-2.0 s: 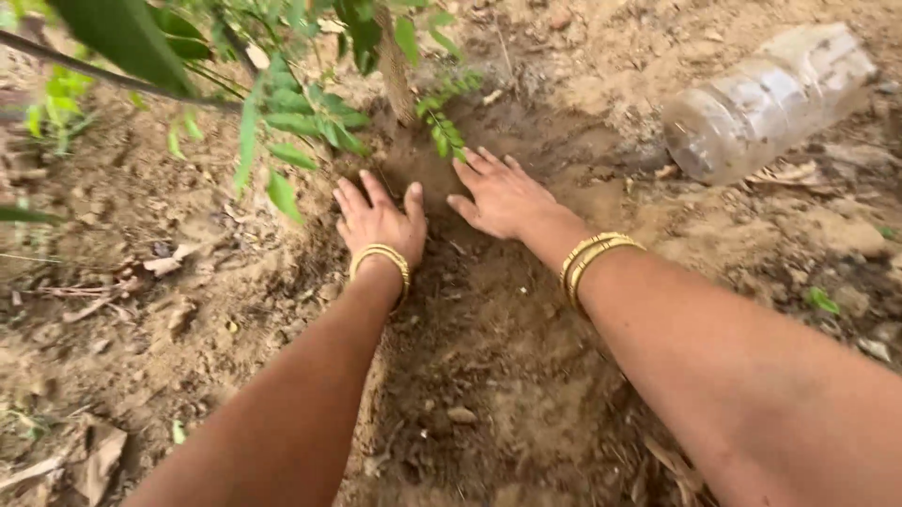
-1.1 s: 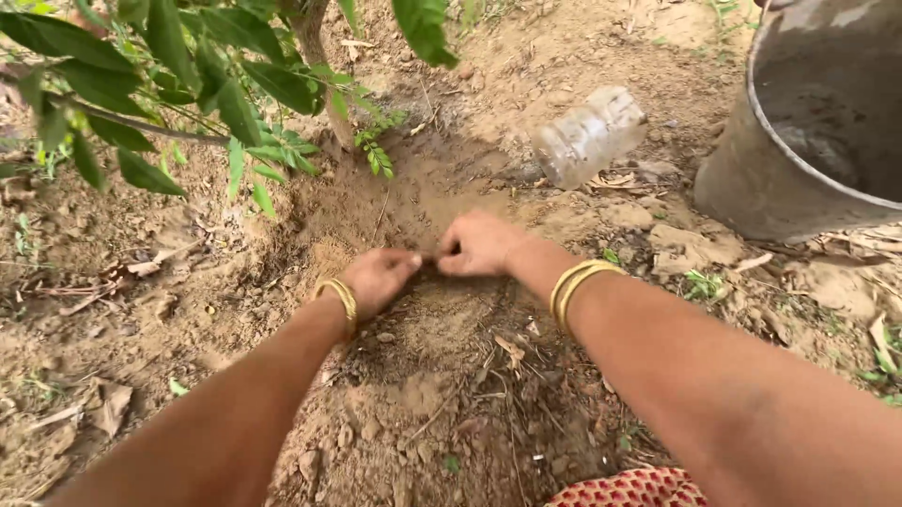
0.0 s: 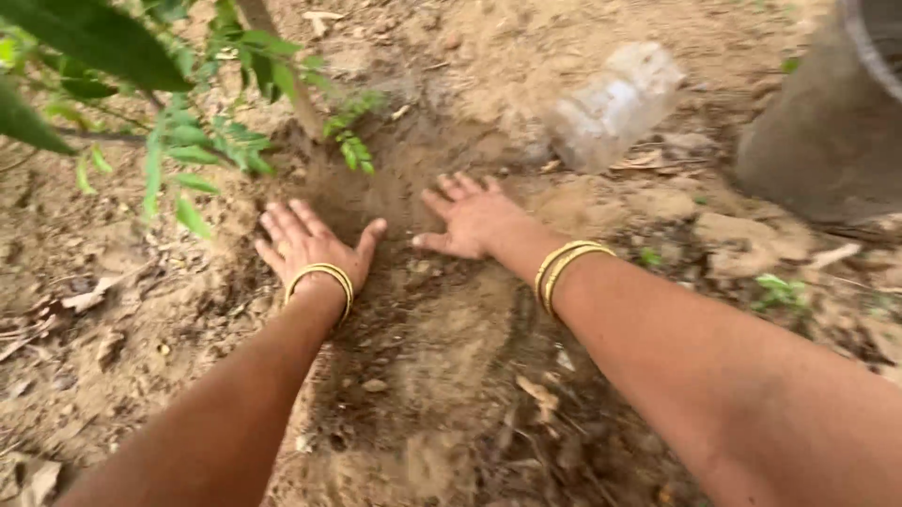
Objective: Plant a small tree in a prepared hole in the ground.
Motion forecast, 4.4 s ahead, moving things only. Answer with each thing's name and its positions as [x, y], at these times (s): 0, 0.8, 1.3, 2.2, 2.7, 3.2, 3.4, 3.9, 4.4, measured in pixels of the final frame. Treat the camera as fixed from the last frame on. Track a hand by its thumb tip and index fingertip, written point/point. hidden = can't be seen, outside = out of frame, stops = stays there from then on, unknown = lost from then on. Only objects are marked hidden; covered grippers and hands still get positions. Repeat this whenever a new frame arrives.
loose brown soil: [399, 268] [385, 236] [384, 229] [398, 244] [408, 242] [412, 251] [411, 272] [428, 341] [437, 396]
left hand: [383, 230]/[299, 200] [365, 196]/[301, 172] [352, 133]/[297, 116] [367, 186]/[327, 164] [383, 187]/[355, 156] [399, 205]/[390, 179] [403, 229]/[393, 197] [418, 304]/[412, 290] [424, 382]/[419, 401]
right hand: [413, 248]/[415, 202] [401, 234]/[422, 179] [396, 234]/[420, 180] [406, 227]/[417, 184] [406, 201]/[411, 168] [409, 214]/[405, 181] [403, 239]/[400, 200] [429, 332]/[414, 294] [446, 361]/[448, 349]

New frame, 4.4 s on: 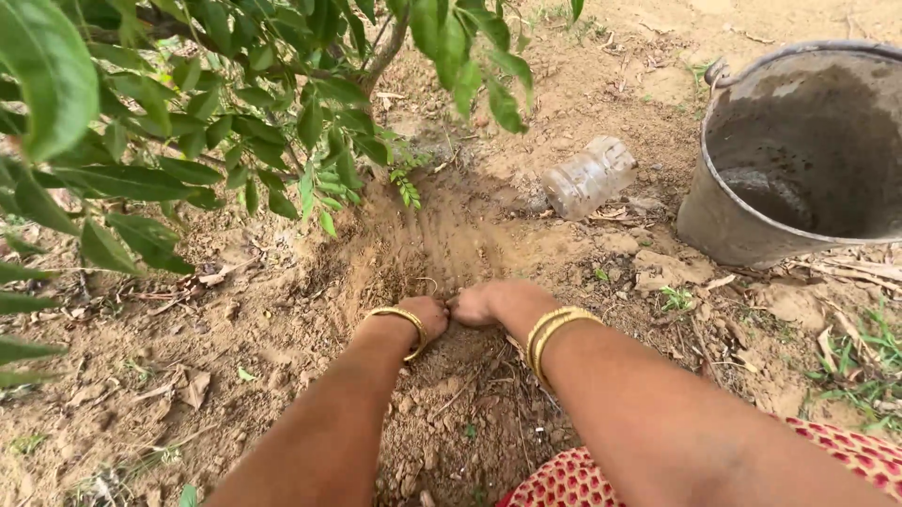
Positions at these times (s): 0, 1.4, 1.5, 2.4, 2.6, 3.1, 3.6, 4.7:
loose brown soil: [451, 334] [414, 332] [419, 339] [486, 314] [485, 328] [478, 356] [417, 345] [392, 337]
left hand: [444, 319]/[438, 337] [395, 313]/[394, 313] [390, 332]/[390, 331] [475, 289]/[469, 272] [474, 299]/[469, 302] [463, 338]/[452, 338] [412, 308]/[406, 318] [382, 313]/[383, 297]
right hand: [460, 307]/[462, 308] [420, 310]/[415, 306] [422, 307]/[418, 301] [483, 288]/[482, 262] [488, 302]/[480, 277] [490, 334]/[502, 331] [429, 321]/[413, 300] [396, 304]/[396, 273]

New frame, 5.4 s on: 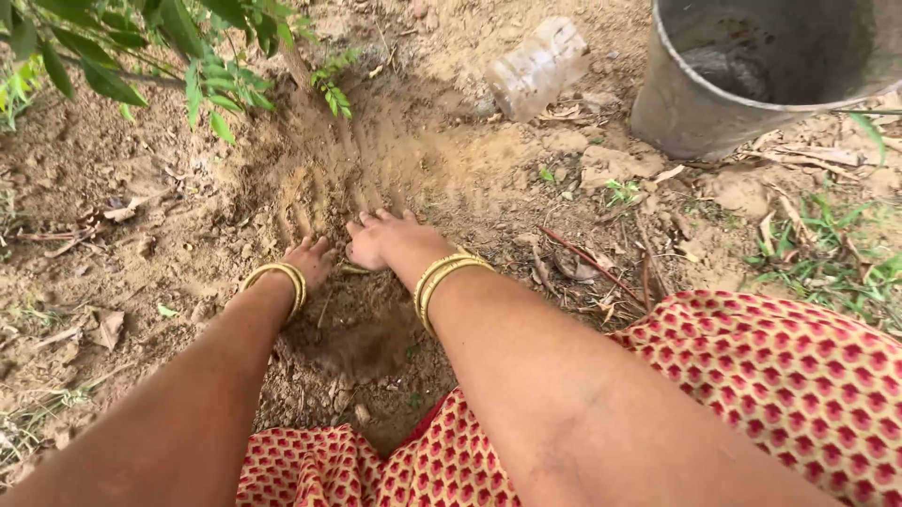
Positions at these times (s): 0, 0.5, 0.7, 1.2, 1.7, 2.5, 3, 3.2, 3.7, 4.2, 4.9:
loose brown soil: [352, 286] [350, 255] [384, 265] [390, 275] [392, 268] [393, 279] [399, 279] stops
left hand: [312, 275]/[334, 251] [341, 216]/[342, 254] [376, 230]/[379, 223] [379, 236]/[378, 229] [379, 248]/[378, 234] [375, 249]/[376, 235] [378, 235]/[371, 221] [380, 237]/[371, 220] stops
right hand: [354, 251]/[349, 218] [364, 235]/[357, 209] [389, 227]/[384, 200] [389, 232]/[391, 205] stops

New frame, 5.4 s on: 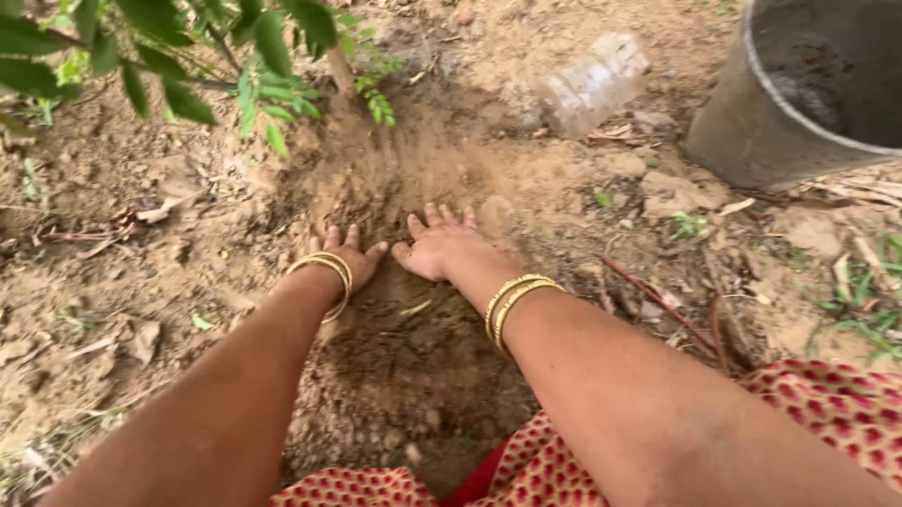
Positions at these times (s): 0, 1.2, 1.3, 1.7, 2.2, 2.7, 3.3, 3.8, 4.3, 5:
loose brown soil: [392, 284] [342, 303] [340, 312] [346, 331] [342, 320] [323, 257] [329, 235] [338, 225] [338, 213] [348, 242]
left hand: [382, 245]/[351, 227] [329, 271]/[312, 247] [331, 271]/[309, 243] [304, 325]/[331, 290] [321, 314]/[328, 285] [318, 213]/[305, 201] [310, 202]/[281, 177] [320, 205]/[287, 180] [344, 207]/[289, 175] [317, 196]/[283, 175]
right hand: [397, 244]/[412, 212] [342, 273]/[343, 233] [354, 284]/[343, 239] [348, 301]/[343, 261] [358, 303]/[374, 299] [324, 233]/[330, 191] [323, 206]/[321, 172] [302, 184]/[300, 137] [304, 170]/[307, 118] [335, 235]/[319, 237]

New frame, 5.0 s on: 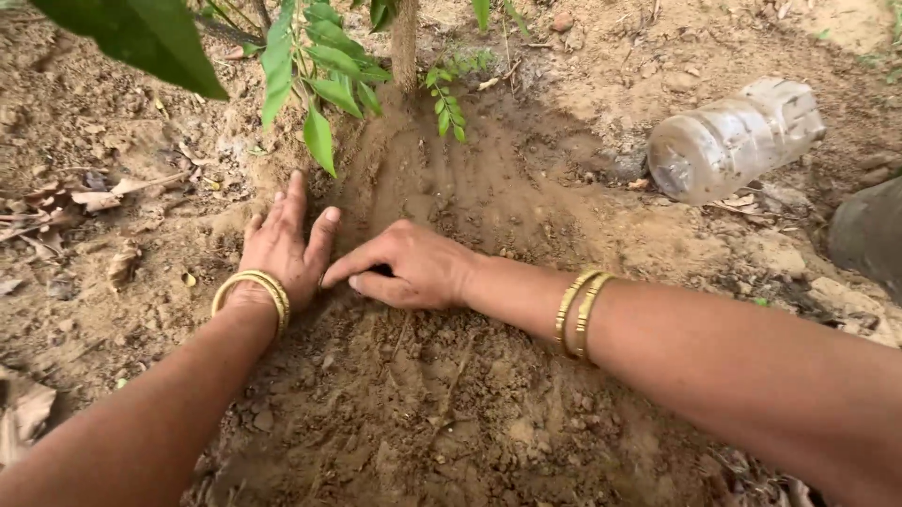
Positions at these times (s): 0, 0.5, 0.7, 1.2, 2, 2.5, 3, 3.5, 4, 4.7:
loose brown soil: [369, 289] [402, 252] [390, 247] [354, 232] [369, 231] [389, 240] [422, 270] [417, 273] [396, 281] [397, 289]
left hand: [335, 213]/[290, 171] [361, 230]/[302, 184] [349, 231]/[302, 185] [326, 166]/[261, 121] [347, 119]/[337, 109] [380, 185]/[347, 140] [420, 248]/[392, 206] [405, 240]/[381, 196] [395, 213]/[335, 165] [378, 219]/[348, 182]
right hand: [356, 281]/[331, 279] [391, 191]/[438, 125] [384, 191]/[435, 120] [366, 198]/[375, 146] [378, 208]/[389, 151] [390, 190]/[378, 146] [394, 193]/[383, 160] [391, 199]/[382, 161] [385, 244]/[363, 196] [402, 234]/[425, 182]

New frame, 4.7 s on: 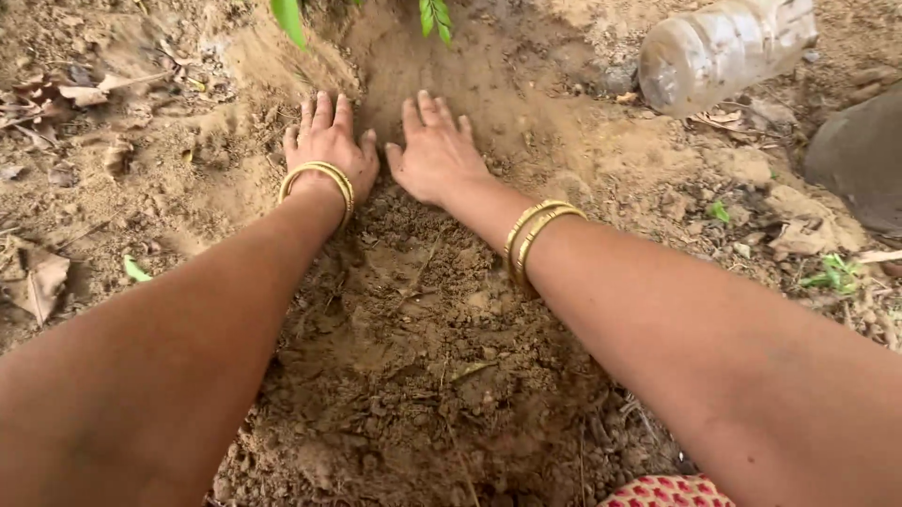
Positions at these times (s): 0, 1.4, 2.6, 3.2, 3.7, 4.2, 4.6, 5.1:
loose brown soil: [388, 204] [465, 314] [528, 295] [513, 299] [531, 340] [499, 346] stops
left hand: [369, 130]/[338, 90] [446, 290]/[439, 260] [554, 237]/[547, 209] [541, 271]/[540, 227] [573, 350]/[531, 334] outside/[602, 126] [507, 36]/[540, 165] [491, 60]/[464, 116]
right hand: [394, 146]/[418, 93] [501, 309]/[475, 250] [580, 282]/[555, 223] [567, 274]/[552, 248] [593, 324]/[571, 311] [618, 139]/[551, 91] [539, 193]/[502, 165] [504, 183]/[495, 156]

